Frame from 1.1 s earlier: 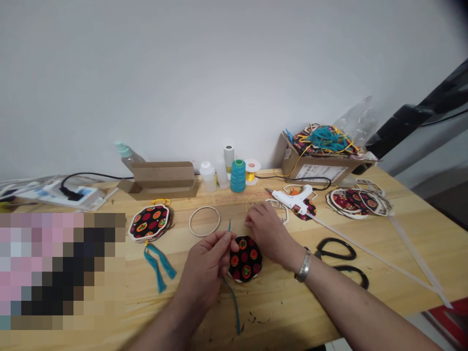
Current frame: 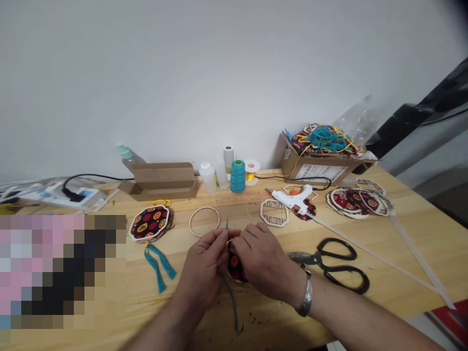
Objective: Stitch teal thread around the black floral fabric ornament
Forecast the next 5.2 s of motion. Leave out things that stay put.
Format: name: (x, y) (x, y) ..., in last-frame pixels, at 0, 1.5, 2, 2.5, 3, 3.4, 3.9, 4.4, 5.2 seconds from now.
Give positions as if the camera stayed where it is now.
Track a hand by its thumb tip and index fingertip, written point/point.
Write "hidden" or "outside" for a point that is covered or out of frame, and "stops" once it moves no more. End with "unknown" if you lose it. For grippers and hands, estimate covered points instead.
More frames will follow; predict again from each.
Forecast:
teal thread strand: (227, 281) (233, 288) (233, 283) (230, 284) (229, 287) (229, 267) (245, 234) (243, 262) (235, 283)
left hand: (231, 230)/(237, 232) (239, 238)/(243, 253) (238, 236)/(239, 244) (243, 241)/(242, 250) (241, 240)/(236, 259) (243, 242)/(246, 251) (236, 241)/(244, 250) (251, 251)/(255, 263) (240, 242)/(242, 248)
right hand: (237, 251)/(237, 255) (239, 229)/(238, 235) (236, 230)/(226, 229) (231, 241)/(224, 233) (235, 236)/(232, 234) (242, 223)/(244, 230) (263, 204)/(265, 213) (252, 295)/(243, 302) outside

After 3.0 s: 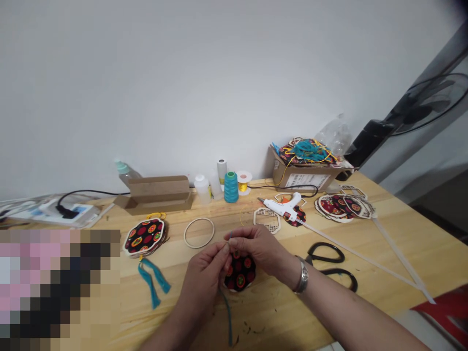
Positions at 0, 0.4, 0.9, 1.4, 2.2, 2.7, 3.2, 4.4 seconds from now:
teal thread strand: (223, 294) (223, 274) (237, 240) (236, 269) (229, 291) (224, 294) (222, 305) (223, 312)
left hand: (234, 247)/(230, 267) (236, 249)/(240, 259) (229, 248)/(237, 257) (244, 257)/(248, 269) (234, 249)/(236, 256) (232, 247)/(235, 253) (235, 247)/(238, 252) (235, 247)/(239, 248)
right hand: (229, 244)/(226, 242) (235, 231)/(237, 238) (251, 211)/(254, 219) (245, 300)/(237, 306) outside outside (241, 252)/(239, 264) (242, 268)/(241, 274)

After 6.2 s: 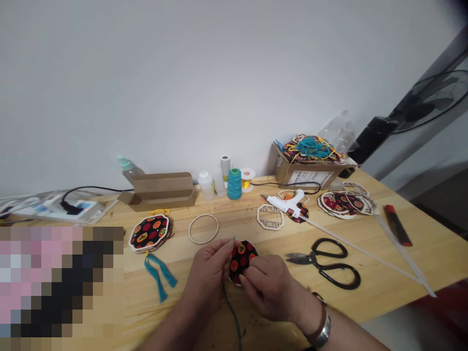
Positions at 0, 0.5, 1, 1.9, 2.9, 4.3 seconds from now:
teal thread strand: (226, 297) (227, 298) (226, 297) (224, 293) (225, 301) (227, 307)
red and black long lighter: (397, 225) (397, 225) (384, 214) (362, 192) (323, 210) (323, 210)
right hand: (246, 278)/(252, 288) (258, 261)/(259, 268) (368, 223)/(385, 223) (367, 210)/(368, 210) (230, 251)/(227, 256) unknown

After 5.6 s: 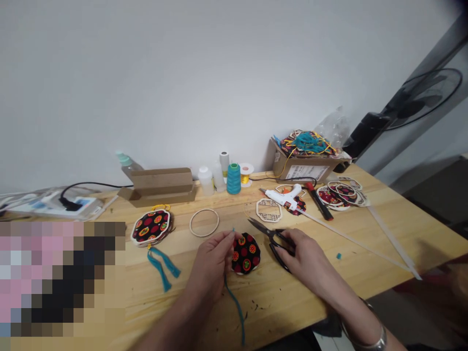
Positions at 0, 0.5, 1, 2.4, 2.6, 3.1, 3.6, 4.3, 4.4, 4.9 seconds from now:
teal thread strand: (230, 292) (228, 288) hidden (230, 290) (230, 290) (230, 287) (232, 288) (232, 288) (231, 285) (231, 281)
black scissors: (275, 241) (276, 258) (265, 249) (278, 243) (277, 242) (293, 245) (293, 245) (293, 245) (293, 245) (278, 244)
right hand: (279, 247)/(279, 242) (269, 265)/(284, 274) (255, 257)/(269, 267) (280, 246)/(277, 237) (274, 244)/(270, 236) (233, 242)/(234, 243) (241, 232)/(241, 236) (248, 220)/(248, 228) (264, 208)/(263, 215) (294, 254)/(283, 241)

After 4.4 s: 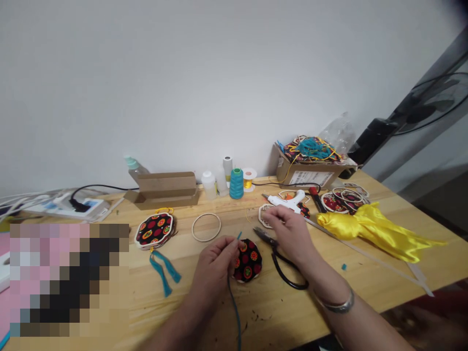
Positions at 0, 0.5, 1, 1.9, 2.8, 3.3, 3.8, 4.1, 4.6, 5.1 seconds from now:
teal thread strand: (231, 293) (231, 289) (230, 287) (231, 287) (229, 279) (229, 281) (230, 281) (231, 281) stops
black scissors: (282, 255) (280, 252) (277, 229) (279, 216) stops
bright yellow satin cloth: (374, 230) (374, 230) (374, 230) (374, 230) (327, 217) (335, 209) stops
pale gold satin cloth: hidden (410, 241) (410, 241) (410, 241) (410, 241) (382, 233) (390, 200) (354, 195) (350, 191) (357, 203)
left hand: (240, 240)/(243, 248) (238, 238)/(239, 244) (237, 238)/(237, 243) (242, 240)/(246, 248) (233, 235)/(234, 240) stops
right hand: (266, 214)/(264, 222) (297, 263)/(285, 249) (288, 239)/(285, 233) (240, 236)/(237, 238) (335, 223)/(330, 214) (374, 203)/(394, 185) (420, 171)/(421, 162) (341, 179)/(355, 163) (341, 189)/(341, 186) (284, 229)/(287, 230)

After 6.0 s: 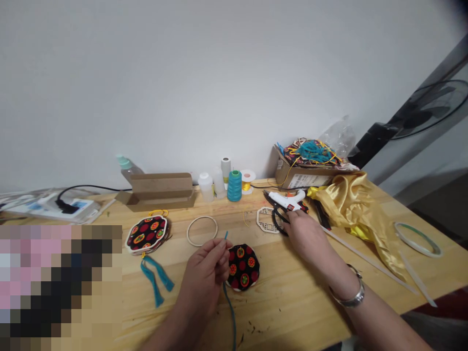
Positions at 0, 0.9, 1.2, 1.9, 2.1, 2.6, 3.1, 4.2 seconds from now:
teal thread strand: (227, 293) (229, 296) (233, 264) (242, 250) (240, 251) (237, 245) (222, 248) (229, 252)
left hand: (229, 241)/(230, 245) (237, 244)/(244, 263) (240, 243)/(247, 258) (243, 251)/(253, 246) (246, 250)/(251, 258) (238, 250)/(240, 257) (226, 243)/(227, 248) (233, 243)/(236, 252)
right hand: (286, 220)/(286, 220) (241, 233)/(244, 237) (251, 220)/(254, 226) (243, 248)/(244, 249) (241, 247)/(245, 249) (254, 222)/(256, 229) (246, 239)/(239, 242) (249, 223)/(249, 228)

